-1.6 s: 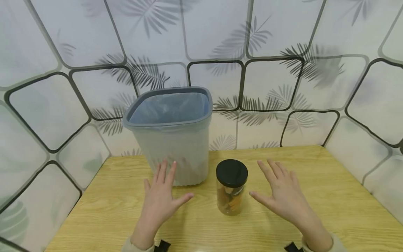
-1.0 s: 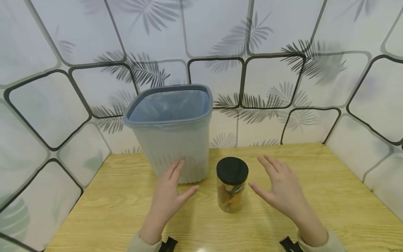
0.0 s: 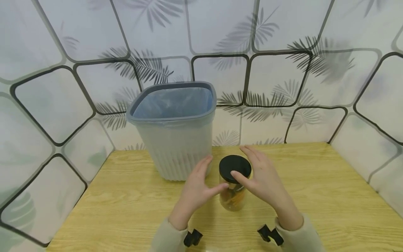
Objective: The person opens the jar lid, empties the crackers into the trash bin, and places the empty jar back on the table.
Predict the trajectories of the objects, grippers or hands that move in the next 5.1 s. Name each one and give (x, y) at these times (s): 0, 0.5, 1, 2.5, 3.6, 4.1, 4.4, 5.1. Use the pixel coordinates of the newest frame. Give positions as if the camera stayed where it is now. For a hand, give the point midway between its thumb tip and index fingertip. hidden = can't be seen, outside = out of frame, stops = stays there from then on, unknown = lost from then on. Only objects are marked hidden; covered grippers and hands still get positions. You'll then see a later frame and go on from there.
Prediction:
black round jar lid: (235, 169) (235, 169) (233, 169) (233, 170) (230, 173) stops
clear jar of crackers: (233, 193) (233, 193) (233, 192) (231, 193) (229, 196) stops
left hand: (220, 169) (223, 171) (230, 176) (233, 176) (232, 178) (231, 182) stops
right hand: (235, 159) (232, 162) (230, 166) (231, 169) (227, 172) (226, 176) (227, 176) (230, 175)

